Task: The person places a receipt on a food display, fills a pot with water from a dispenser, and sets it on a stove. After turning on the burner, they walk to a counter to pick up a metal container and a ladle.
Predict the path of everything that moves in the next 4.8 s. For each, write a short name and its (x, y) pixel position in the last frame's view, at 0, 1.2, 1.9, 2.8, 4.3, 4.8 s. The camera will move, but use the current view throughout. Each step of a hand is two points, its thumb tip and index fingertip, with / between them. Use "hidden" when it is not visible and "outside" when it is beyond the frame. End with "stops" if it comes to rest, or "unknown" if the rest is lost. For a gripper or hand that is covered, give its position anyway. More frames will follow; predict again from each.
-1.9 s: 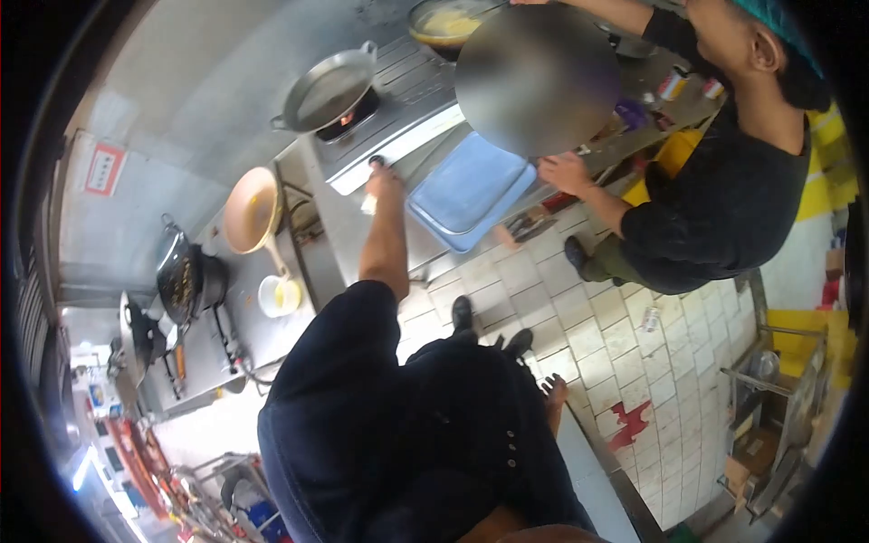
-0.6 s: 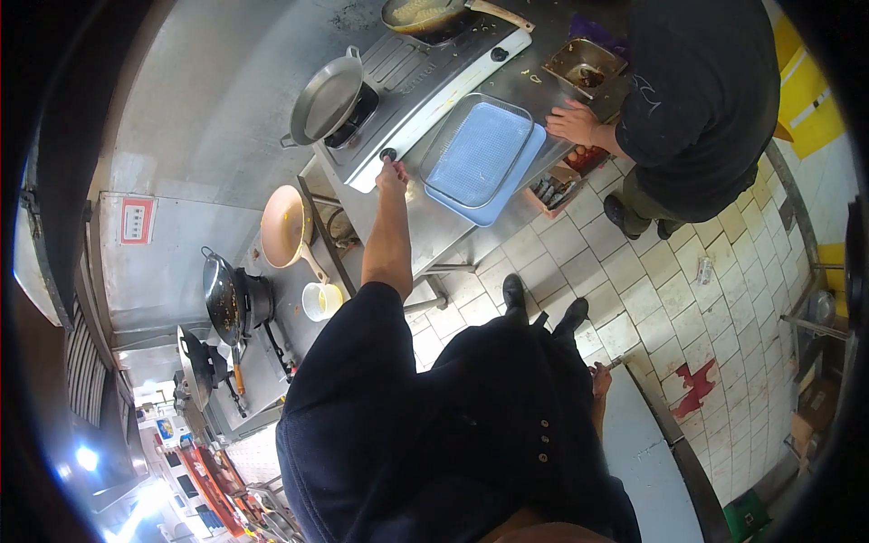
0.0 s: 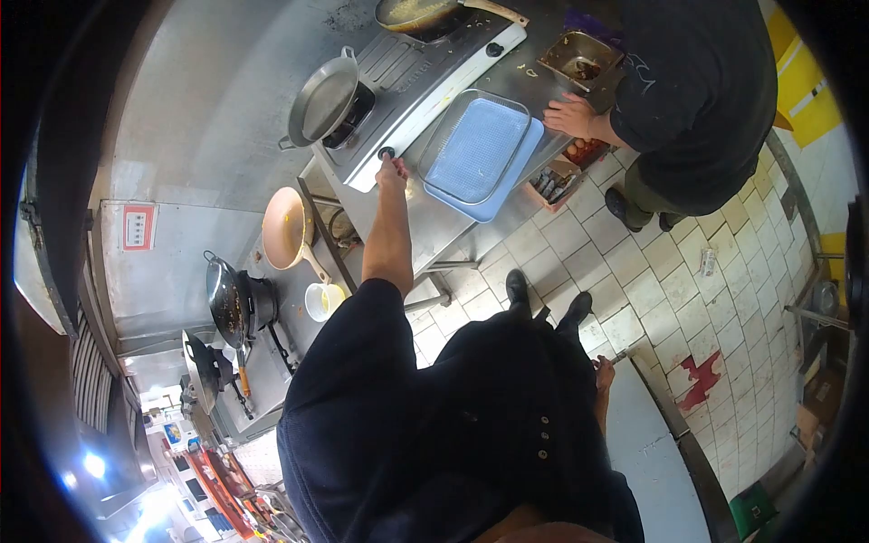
left hand: (385, 153)/(396, 159) (390, 158)/(405, 163) (500, 315)/(495, 323) stops
right hand: (603, 356)/(601, 354) (601, 356)/(599, 352) (625, 338)/(620, 337) (615, 341)/(610, 341) stops

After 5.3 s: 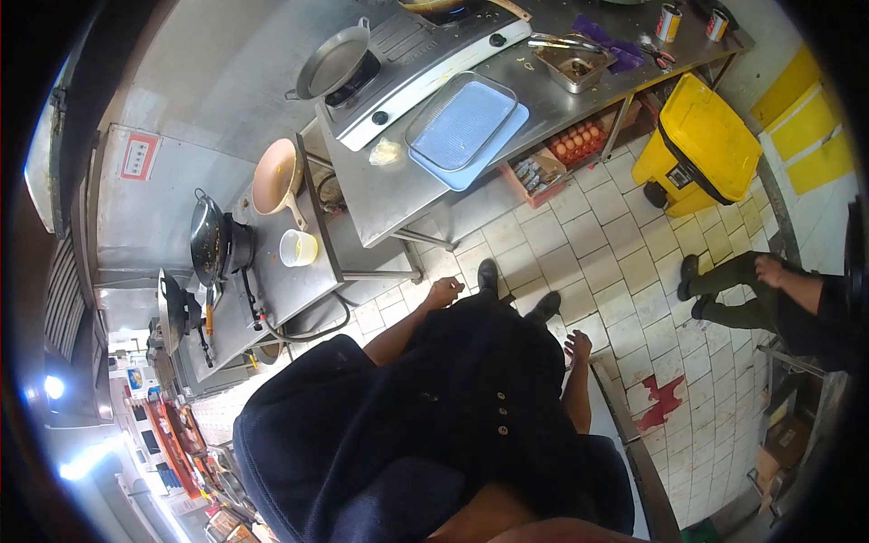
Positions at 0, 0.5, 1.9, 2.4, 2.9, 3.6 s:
left hand: (466, 285)/(461, 291) (470, 291)/(466, 295) (475, 296)/(470, 298) (476, 294)/(472, 295) (483, 272)/(484, 276) outside
right hand: (579, 330)/(575, 330) (583, 330)/(580, 328) (591, 329)/(589, 328) (592, 330)/(591, 329) (591, 330)/(589, 329) (594, 323)/(591, 322)

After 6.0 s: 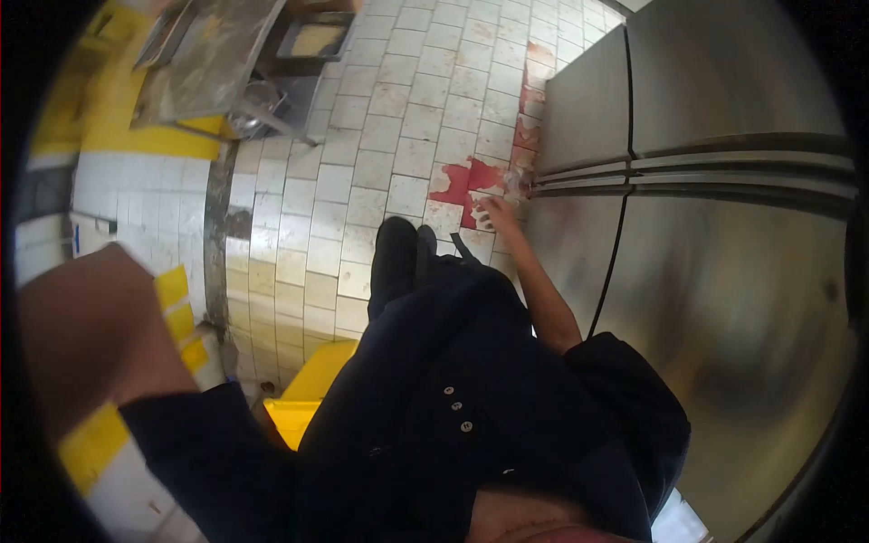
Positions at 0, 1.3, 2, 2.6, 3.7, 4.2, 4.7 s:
right hand: (485, 196)/(481, 200) (582, 13)/(577, 15) (661, 39)/(657, 38) (723, 94)/(721, 92) (788, 174)/(786, 173) (783, 182)/(782, 183) (794, 203)/(793, 203)

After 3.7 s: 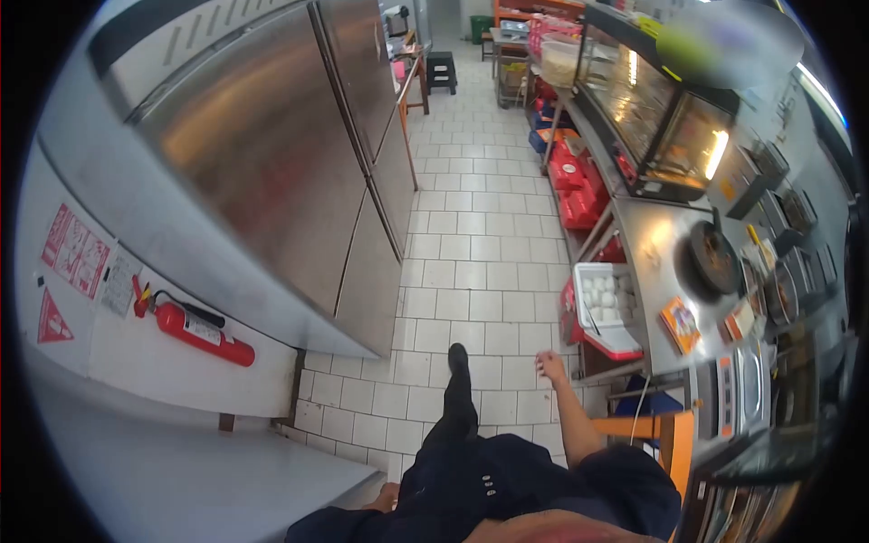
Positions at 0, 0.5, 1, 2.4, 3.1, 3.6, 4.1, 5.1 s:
square steel lid: hidden hidden hidden (370, 36) (388, 41) (388, 41) (388, 41) hidden
square steel container: hidden hidden hidden (358, 35) (358, 35) (353, 41) (375, 21) (468, 58)
small black ladle: hidden hidden hidden hidden (360, 39) (360, 39) (377, 24) (466, 67)
left hand: (409, 493)/(402, 490) (446, 202)/(447, 207) (432, 165)/(431, 168) (429, 77)/(431, 81) (382, 36)/(382, 40) (349, 45)/(349, 48) (376, 24)/(378, 25) (475, 63)/(479, 64)
right hand: (542, 356)/(539, 358) (531, 295)/(535, 301) (510, 154)/(510, 158) (371, 35)/(370, 36) (371, 39)/(369, 40) (363, 35)/(362, 37) (383, 22)/(380, 25) (468, 63)/(464, 65)

